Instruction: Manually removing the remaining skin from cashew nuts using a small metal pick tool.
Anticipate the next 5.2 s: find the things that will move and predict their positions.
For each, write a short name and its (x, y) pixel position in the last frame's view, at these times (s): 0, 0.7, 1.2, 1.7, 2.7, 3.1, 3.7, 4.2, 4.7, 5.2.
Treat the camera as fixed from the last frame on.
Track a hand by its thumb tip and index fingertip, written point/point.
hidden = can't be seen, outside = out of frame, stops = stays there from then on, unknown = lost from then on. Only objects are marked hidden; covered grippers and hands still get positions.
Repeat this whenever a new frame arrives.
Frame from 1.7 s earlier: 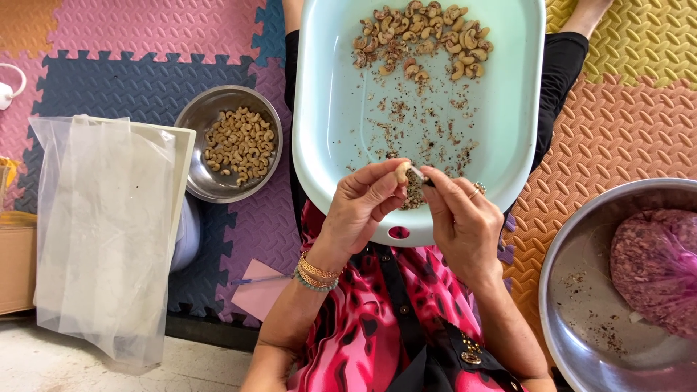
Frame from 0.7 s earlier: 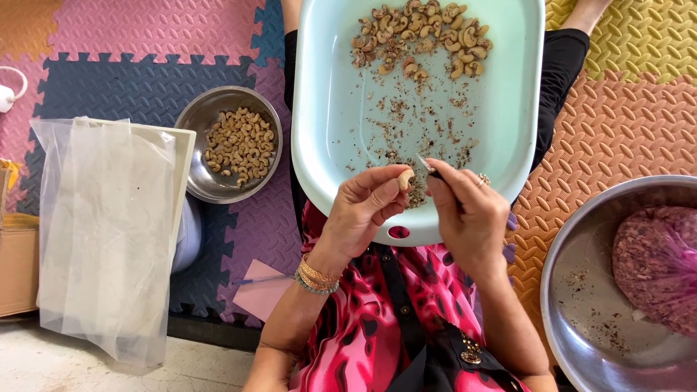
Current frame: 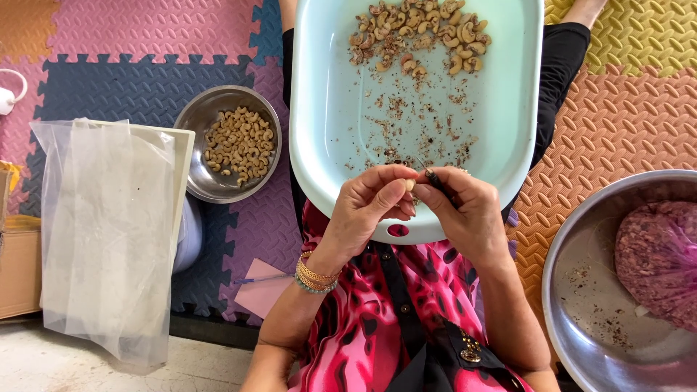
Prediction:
small metal pick with black handle: (443, 188) (440, 192) (424, 195) (423, 192) (432, 186) (431, 188) (428, 193) stops
cashew nut: (409, 185) (408, 177) (401, 177) (401, 178) (399, 177) (404, 179) (405, 180) (403, 174) stops
left hand: (401, 184)/(410, 173) (399, 179)/(401, 166) (392, 172)/(398, 160) (390, 174)/(398, 161) (403, 196)/(400, 165) (405, 194)/(404, 166) (404, 192)/(406, 164) (405, 192)/(401, 163) stops
right hand: (419, 188)/(415, 185) (414, 188)/(412, 186) (424, 196)/(413, 188) (423, 195)/(416, 184) (435, 188)/(429, 173) (433, 192)/(421, 180) (432, 192)/(417, 193) (427, 190)/(420, 181) stops

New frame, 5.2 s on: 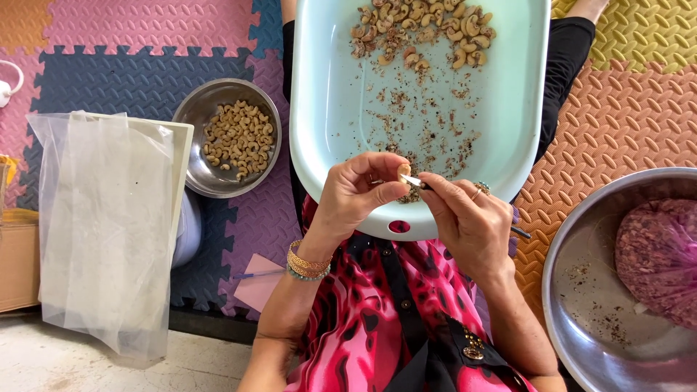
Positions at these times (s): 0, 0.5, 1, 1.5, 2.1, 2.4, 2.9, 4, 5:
small metal pick with black handle: (427, 187) (442, 178) (448, 182) (443, 183) (450, 183) (450, 182) (449, 182) (429, 175) (452, 181)
cashew nut: (403, 172) (401, 168) (397, 167) (401, 165) (415, 175) (415, 180) (406, 176) (408, 179) (421, 176)
left hand: (406, 191)/(401, 164) (395, 177)/(400, 162) (404, 183)/(398, 160) (404, 172)/(401, 157) (412, 183)/(412, 173) (410, 190)/(409, 178) (410, 193)/(403, 167) (416, 197)/(406, 171) (414, 180)/(421, 165)
right hand: (430, 188)/(424, 179) (442, 176)/(439, 163) (444, 180)/(435, 171) (440, 181)/(430, 172) (423, 179)/(421, 170) (428, 179)/(423, 173) (438, 173)/(428, 159) (431, 175)/(422, 162) (427, 175)/(421, 173)

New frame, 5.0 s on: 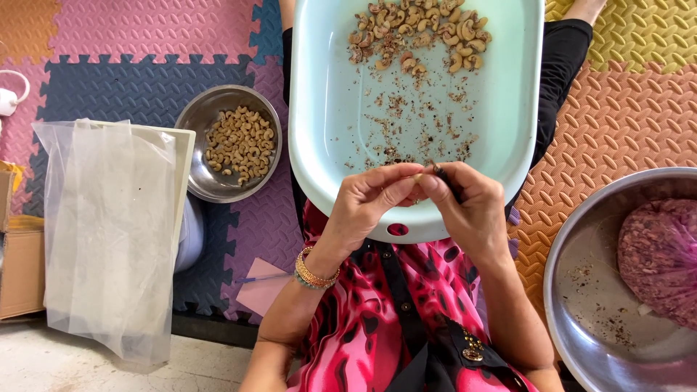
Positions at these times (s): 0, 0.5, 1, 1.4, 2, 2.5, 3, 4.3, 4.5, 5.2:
small metal pick with black handle: (449, 183) (461, 162) (463, 168) (479, 166) (495, 155) (430, 173) (430, 182) (427, 179) (426, 178) (433, 172)
cashew nut: (418, 179) (352, 156) hidden hidden hidden hidden hidden hidden hidden hidden
cashew nut: hidden hidden hidden hidden (444, 90) (410, 152) (407, 159) (410, 163) (408, 161) (405, 158)
left hand: (411, 182)/(418, 167) (344, 158)/(345, 148) (302, 81)/(302, 57) (437, 54)/(444, 58) (439, 86)/(451, 76) (399, 163)/(411, 136) (400, 176)/(409, 146) (403, 182)/(410, 151) (402, 180)/(408, 148) (393, 164)/(408, 143)
right hand: (423, 178)/(418, 176) (453, 166)/(434, 160) (457, 176)/(443, 159) (468, 177)/(459, 156) (489, 163)/(478, 145) (435, 180)/(421, 161) (433, 188)/(422, 175) (434, 184)/(423, 171) (429, 180)/(422, 165) (440, 177)/(424, 169)

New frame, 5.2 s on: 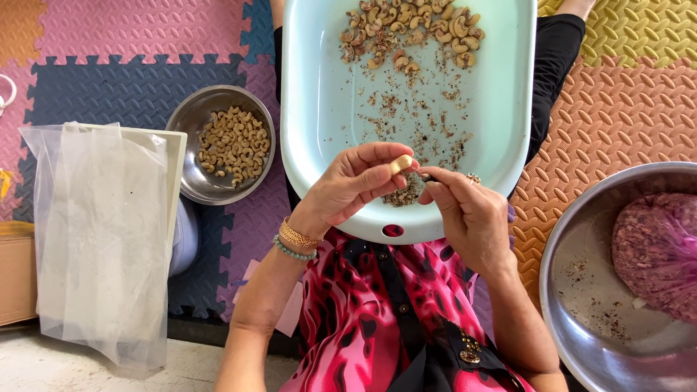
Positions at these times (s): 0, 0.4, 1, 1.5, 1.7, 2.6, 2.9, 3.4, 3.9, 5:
small metal pick with black handle: (429, 179) (434, 173) (450, 172) (480, 169) (485, 169) (460, 169) (455, 175) (451, 174) (451, 175) (449, 191)
cashew nut: (401, 164) (392, 148) (417, 180) (233, 135) hidden hidden hidden hidden hidden hidden
cashew nut: hidden hidden hidden hidden hidden (417, 157) (418, 162) (418, 164) (421, 167) (407, 182)
left hand: (389, 170)/(404, 149) (376, 141)/(393, 132) (420, 191)/(419, 167) (235, 145)/(205, 114) (310, 77)/(317, 55) (405, 164)/(417, 149) (407, 168)/(411, 139) (410, 168)/(414, 150) (415, 184)/(410, 165) (405, 202)/(410, 165)
right hand: (436, 183)/(421, 175) (441, 179)/(427, 167) (434, 174)/(429, 165) (461, 174)/(460, 162) (469, 179)/(468, 159) (441, 169)/(446, 146) (433, 174)/(435, 157) (430, 171)/(433, 156) (427, 169)/(430, 151) (425, 186)/(423, 180)

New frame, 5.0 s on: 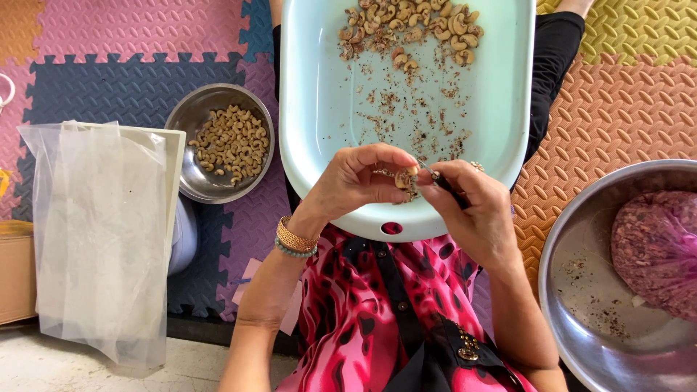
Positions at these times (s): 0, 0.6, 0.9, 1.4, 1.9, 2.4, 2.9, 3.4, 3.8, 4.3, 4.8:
small metal pick with black handle: (448, 187) (429, 189) (430, 189) (428, 190) (425, 184) (429, 183) (424, 177) (426, 181) (423, 178) (437, 174) (432, 173)
cashew nut: (406, 179) (406, 174) (405, 173) (404, 173) (402, 168) (407, 168) (402, 165) stops
left hand: (404, 198)/(409, 162) (406, 190)/(413, 159) (406, 188)/(411, 157) (405, 190)/(411, 157) (402, 189)/(405, 155) (406, 189)/(408, 154) (402, 183)/(403, 154) (403, 180)/(403, 147) (407, 184)/(405, 150) stops
right hand: (425, 183)/(422, 177) (431, 195)/(421, 183) (433, 194)/(422, 183) (428, 193)/(422, 181) (429, 184)/(423, 175) (430, 184)/(423, 175) (431, 177)/(424, 166) (427, 184)/(420, 172) (426, 179)/(418, 168) (438, 177)/(433, 163) (437, 174)/(428, 165)

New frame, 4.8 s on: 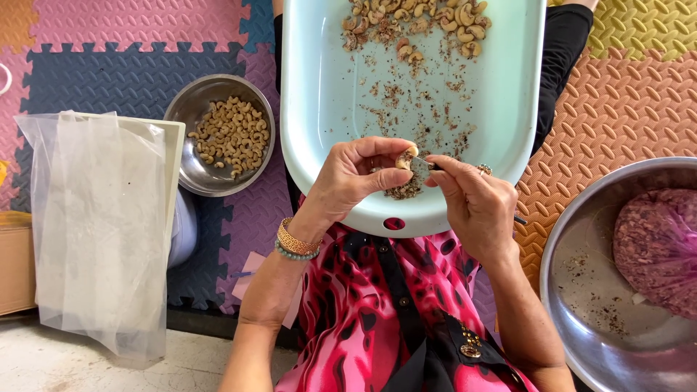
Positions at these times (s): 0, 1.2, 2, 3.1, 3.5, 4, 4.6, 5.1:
left hand: (408, 180)/(406, 147) (403, 165)/(403, 132) (402, 166)/(404, 134) (410, 168)/(408, 136) stops

